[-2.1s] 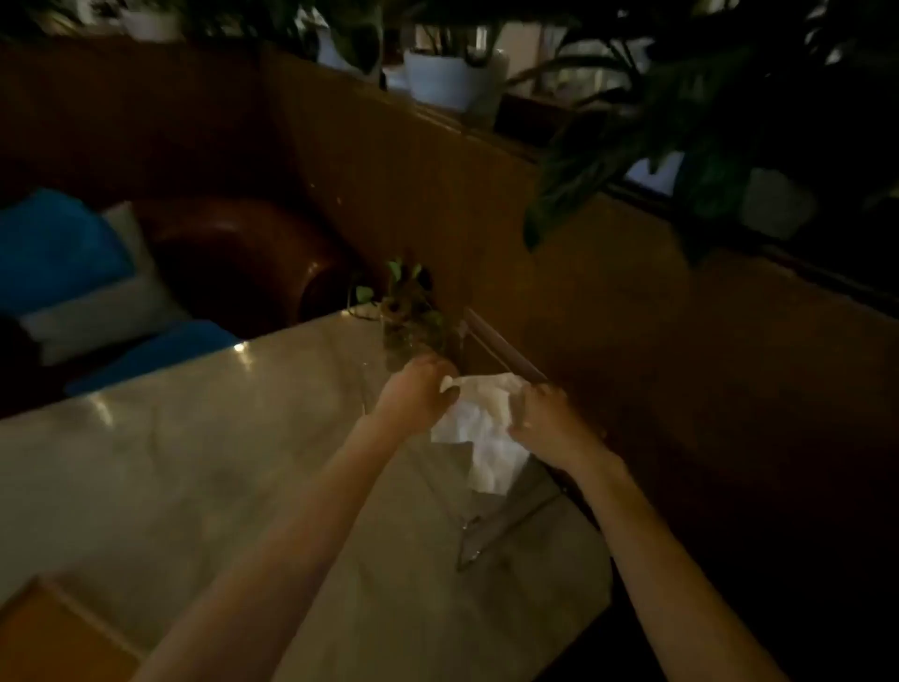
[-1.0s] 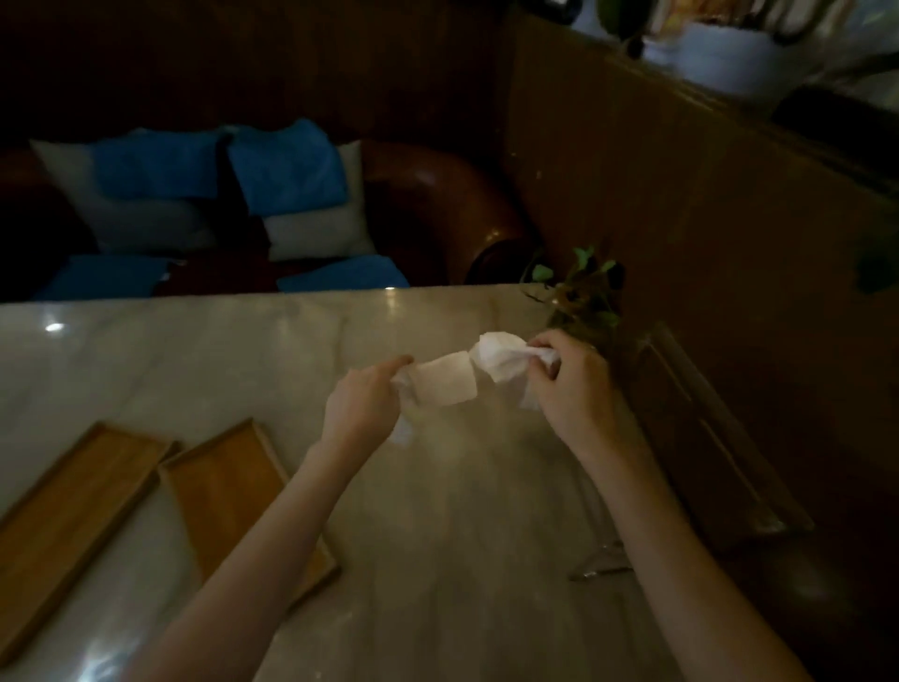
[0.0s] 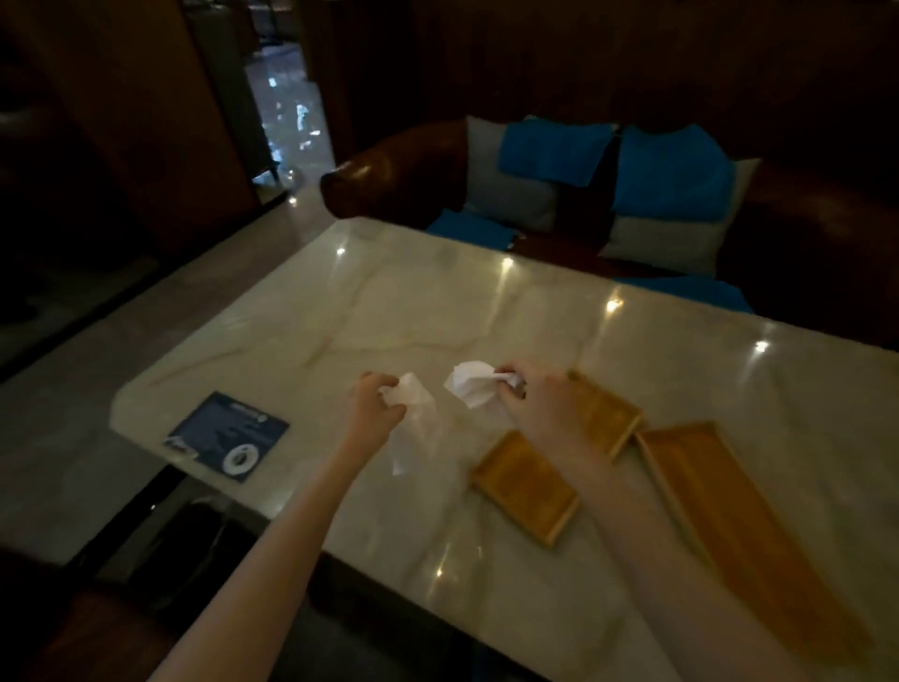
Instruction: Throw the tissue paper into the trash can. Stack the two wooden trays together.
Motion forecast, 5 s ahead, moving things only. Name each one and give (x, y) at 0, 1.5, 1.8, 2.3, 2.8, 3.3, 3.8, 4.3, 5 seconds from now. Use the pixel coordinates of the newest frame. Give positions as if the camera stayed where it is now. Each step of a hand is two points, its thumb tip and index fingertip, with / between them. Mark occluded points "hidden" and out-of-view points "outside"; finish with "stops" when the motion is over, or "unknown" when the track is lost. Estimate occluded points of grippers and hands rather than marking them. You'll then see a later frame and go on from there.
white tissue paper: (412, 406) (114, 542) (147, 553) hidden hidden hidden hidden hidden hidden
crumpled white tissue paper: (476, 382) (146, 523) (173, 527) hidden hidden hidden hidden hidden hidden
rectangular wooden tray: (556, 458) (556, 458) (556, 458) (556, 458) (556, 458) (556, 458) (556, 458) (561, 455) (640, 429)
left hand: (398, 407)/(394, 384) (118, 542)/(118, 539) (159, 555)/(158, 550) (114, 534)/(122, 534) (26, 420)/(33, 424) (239, 392)/(229, 368) (467, 408)/(465, 385) (496, 456)/(496, 450) (609, 470)/(599, 464)
right hand: (504, 381)/(498, 367) (150, 516)/(159, 508) (171, 543)/(183, 523) (131, 521)/(139, 525) (43, 415)/(51, 413) (278, 386)/(293, 358) (546, 470)/(578, 451) (563, 512)/(576, 513) (711, 496)/(698, 470)

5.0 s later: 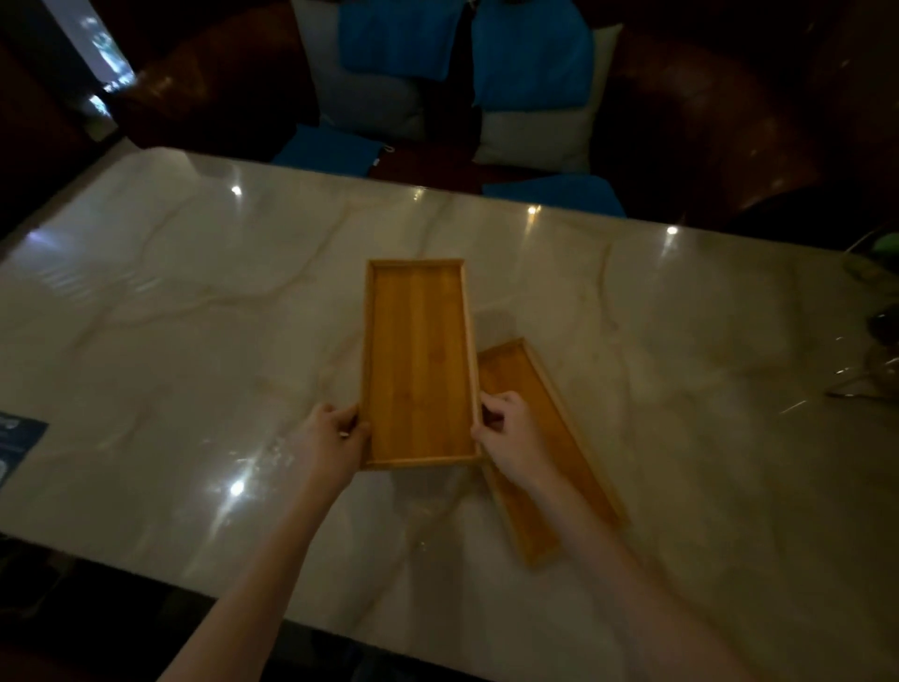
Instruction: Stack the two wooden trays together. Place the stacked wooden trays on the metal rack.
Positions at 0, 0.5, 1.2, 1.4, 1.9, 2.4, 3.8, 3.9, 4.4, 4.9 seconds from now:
rectangular wooden tray: (419, 363) (529, 416) (529, 426) (528, 427) (528, 408) (521, 405) (518, 415) stops
rectangular wooden tray: (545, 450) (545, 450) (545, 450) (545, 450) (523, 431) (516, 423) hidden hidden hidden hidden
left hand: (365, 418)/(365, 411) (493, 483)/(493, 487) (496, 489)/(495, 488) (491, 489)/(496, 490) (472, 444)/(482, 447) (461, 443)/(466, 441) (449, 509)/(445, 505) (449, 506)/(447, 500) (446, 434)/(456, 418) (478, 346)/(485, 356)
right hand: (474, 423)/(470, 396) (596, 475)/(588, 441) (600, 470)/(588, 464) (594, 474)/(579, 472) (563, 481)/(553, 474) (559, 483)/(553, 486) (559, 527)/(558, 525) (561, 528)/(561, 529) (581, 479)/(569, 463) (560, 371)/(566, 371)

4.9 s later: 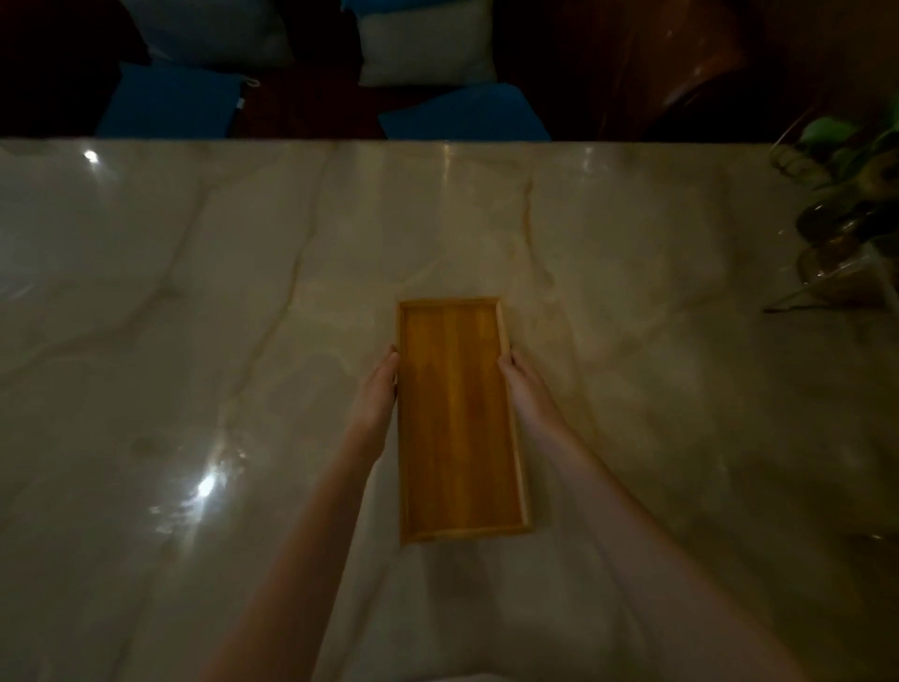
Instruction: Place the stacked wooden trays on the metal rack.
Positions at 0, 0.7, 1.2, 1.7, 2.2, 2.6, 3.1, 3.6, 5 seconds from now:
rectangular wooden tray: (458, 415) (458, 413) (460, 415) (461, 420) (460, 428) (529, 395) outside outside outside
rectangular wooden tray: hidden hidden hidden hidden hidden (525, 405) outside outside outside
left hand: (400, 351)/(413, 353) (393, 318)/(416, 312) (387, 373)/(408, 382) (416, 472)/(423, 489) (401, 472)/(416, 458) (462, 436)/(463, 421) outside outside outside
right hand: (499, 358)/(506, 349) (501, 311)/(502, 302) (520, 363)/(525, 350) (520, 466)/(514, 476) (523, 474)/(519, 461) (595, 439)/(578, 422) outside outside outside

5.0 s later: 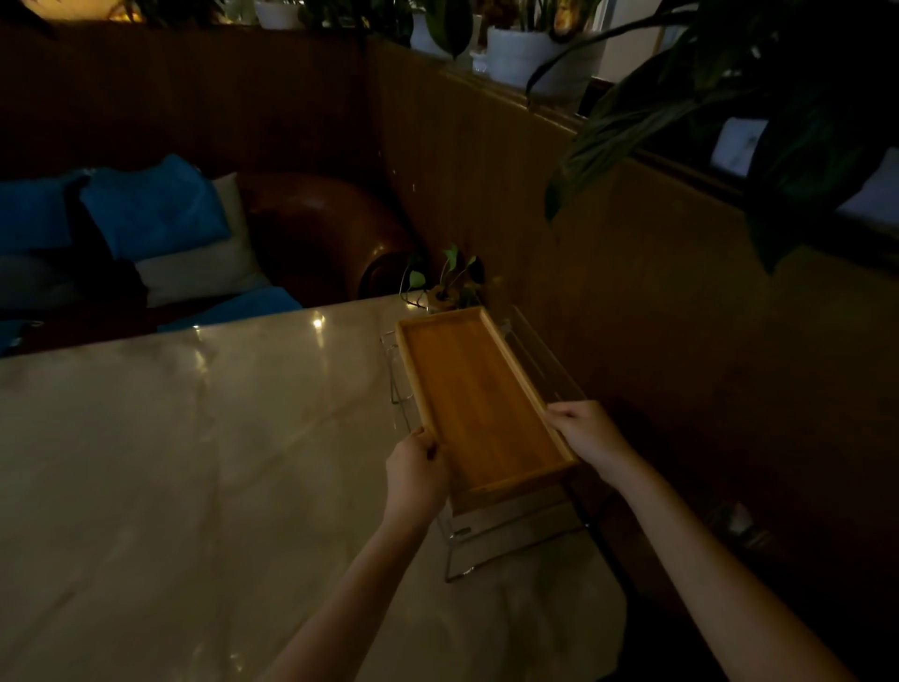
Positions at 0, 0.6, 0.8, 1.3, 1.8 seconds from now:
rectangular wooden tray: (479, 401) (478, 409) (479, 408) (505, 396) (521, 394)
rectangular wooden tray: (479, 415) (477, 421) (477, 420) (502, 409) (518, 406)
left hand: (438, 444)/(453, 463) (443, 436)/(454, 434) (449, 450)/(451, 424) (482, 437)/(478, 408) (496, 430)/(490, 400)
right hand: (545, 410)/(542, 404) (611, 471)/(615, 472) (586, 490)/(581, 488) stops

